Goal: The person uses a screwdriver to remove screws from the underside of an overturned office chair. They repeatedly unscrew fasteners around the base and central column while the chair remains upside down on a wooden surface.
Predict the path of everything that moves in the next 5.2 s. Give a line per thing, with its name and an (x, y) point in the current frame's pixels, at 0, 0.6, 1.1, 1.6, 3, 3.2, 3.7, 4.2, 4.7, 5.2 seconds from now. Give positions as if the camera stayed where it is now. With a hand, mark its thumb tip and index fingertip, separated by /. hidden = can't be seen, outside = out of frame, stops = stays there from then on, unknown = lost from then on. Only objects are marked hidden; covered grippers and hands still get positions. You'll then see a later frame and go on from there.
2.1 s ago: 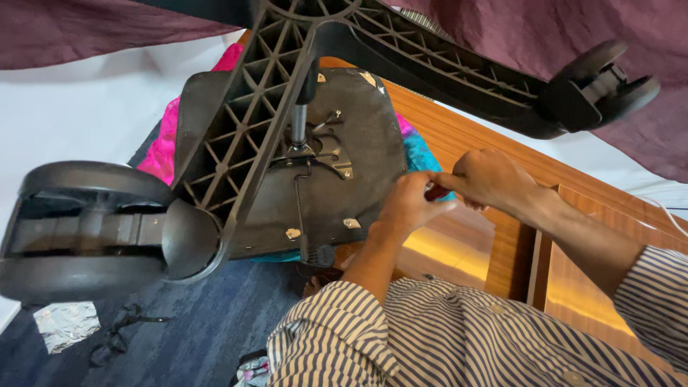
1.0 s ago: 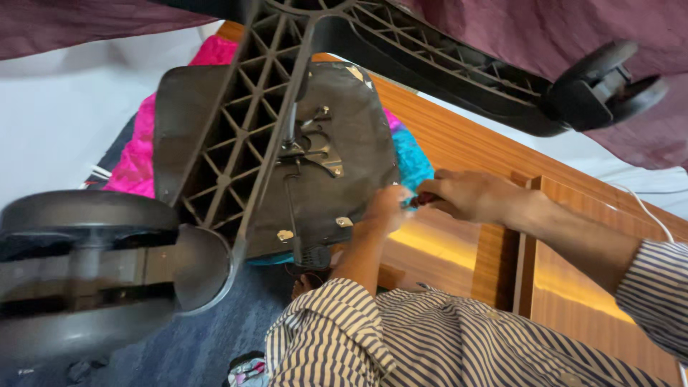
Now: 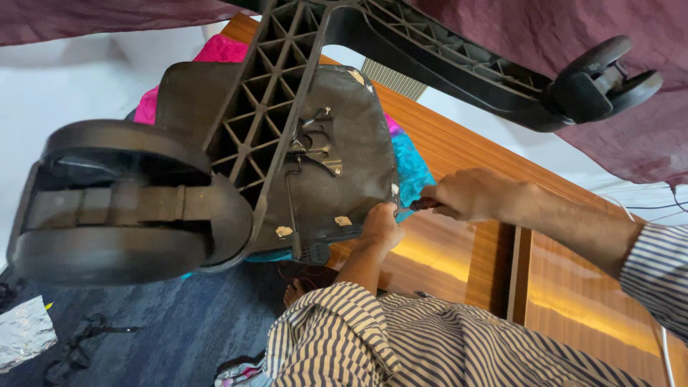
screwdriver with dark red handle: (421, 204) (417, 207) (414, 200) (386, 206) (370, 198) (378, 195) (369, 208) (366, 208) (357, 207) (363, 208)
left hand: (394, 224)/(396, 212) (395, 226)/(394, 215) (379, 221)/(371, 194) (347, 206)/(343, 200) (346, 224)/(347, 205) (348, 227)/(347, 204) (350, 211)/(350, 206) (357, 217)/(351, 210) (354, 209)/(352, 203) (352, 212)/(352, 209)
right hand: (436, 213)/(425, 205) (439, 216)/(416, 198) (417, 197)/(434, 205) (386, 216)/(382, 211) (370, 208)/(372, 206) (395, 208)/(370, 193) (360, 209)/(378, 223) (363, 207)/(378, 213) (359, 221)/(355, 210) (358, 211)/(371, 216)

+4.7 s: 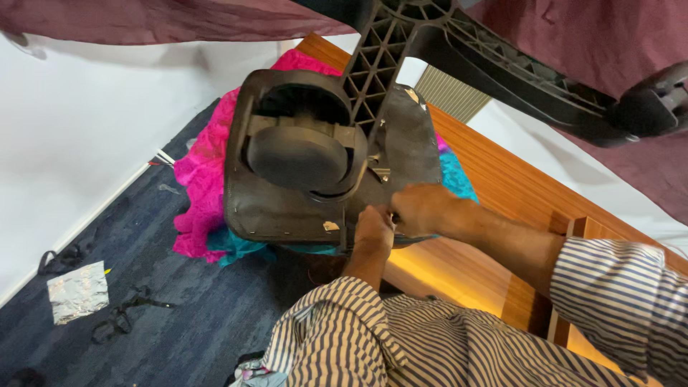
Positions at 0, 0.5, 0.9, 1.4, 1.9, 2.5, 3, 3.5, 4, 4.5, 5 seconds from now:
screwdriver with dark red handle: (396, 217) (401, 219) (400, 219) (397, 212) (405, 206) (408, 200) (411, 197) (404, 193) (405, 194) (408, 195) (403, 195)
left hand: (391, 220)/(390, 214) (389, 223)/(389, 220) (394, 226)/(388, 223) (396, 225)/(388, 219) (412, 215)/(402, 196) (416, 221)/(402, 206) (419, 213)/(407, 184) (418, 215)/(406, 191) (416, 210)/(404, 192) (419, 206)/(407, 195) (417, 202)/(411, 188)
right hand: (400, 228)/(395, 218) (398, 219)/(411, 225) (403, 216)/(415, 222) (393, 221)/(405, 212) (407, 209)/(398, 200) (415, 206)/(413, 193) (419, 204)/(402, 194) (402, 204)/(399, 190) (411, 192)/(414, 186) (417, 186)/(429, 182) (409, 207)/(394, 186)

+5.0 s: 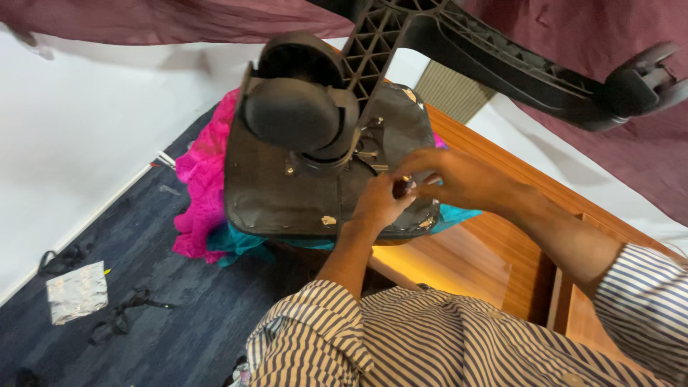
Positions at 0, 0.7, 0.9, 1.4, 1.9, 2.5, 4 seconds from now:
left hand: (416, 196)/(410, 182) (400, 206)/(399, 193) (396, 205)/(398, 195) (407, 205)/(398, 197) (414, 210)/(400, 189) (416, 205)/(400, 188) (413, 200)/(397, 189)
right hand: (405, 196)/(390, 177) (399, 180)/(411, 191) (403, 173)/(427, 201) (407, 201)/(398, 190) (408, 184)/(405, 180) (402, 190)/(395, 184) (399, 185)/(403, 173)

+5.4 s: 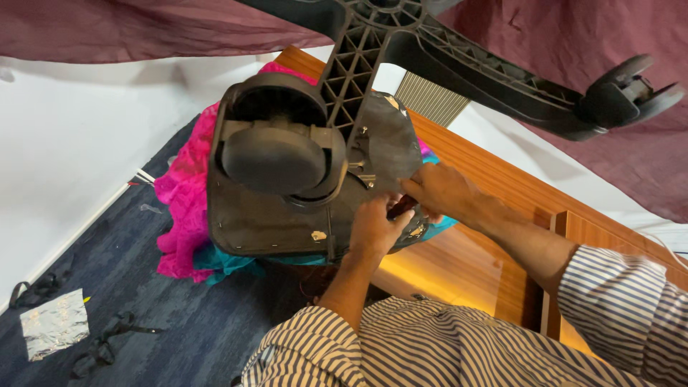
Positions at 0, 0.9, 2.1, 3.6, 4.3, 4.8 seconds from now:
screwdriver with dark red handle: (401, 205) (401, 197) (399, 192) (403, 191) (400, 195) (401, 196)
right hand: (400, 182)/(411, 203) (401, 203)/(394, 188) (399, 198)/(391, 182) (402, 197)/(396, 173) (408, 202)/(396, 191) (404, 204)/(392, 191)

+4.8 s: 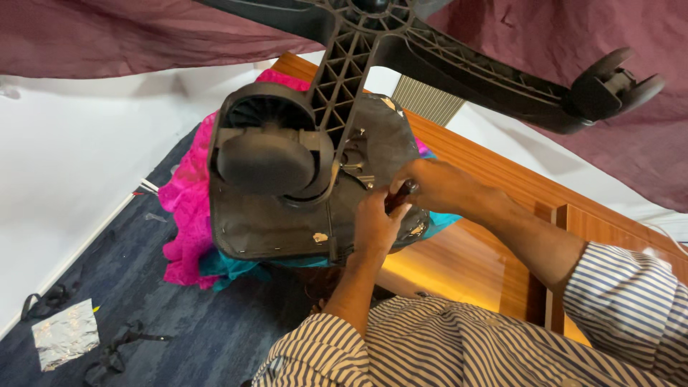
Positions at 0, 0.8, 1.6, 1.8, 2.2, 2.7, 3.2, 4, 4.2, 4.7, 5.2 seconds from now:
right hand: (403, 203)/(390, 190) (393, 205)/(386, 181) (399, 205)/(390, 186) (400, 197)/(423, 196) (402, 192)/(412, 191) (401, 198)/(394, 177) (402, 193)/(400, 179) (404, 192)/(411, 184) (401, 197)/(396, 187) (402, 188)/(415, 188) (400, 197)/(404, 181)

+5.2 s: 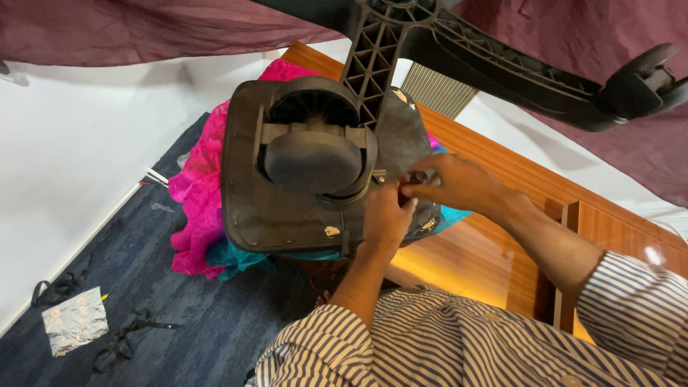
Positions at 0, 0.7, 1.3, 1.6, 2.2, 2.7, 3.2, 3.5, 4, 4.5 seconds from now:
right hand: (409, 194)/(412, 177) (412, 192)/(420, 179) (408, 190)/(417, 183) (403, 196)/(397, 181) (408, 193)/(402, 171) (407, 200)/(398, 183) (409, 198)/(396, 184) (404, 193)/(414, 183) (412, 192)/(402, 178) (409, 188)/(418, 180)

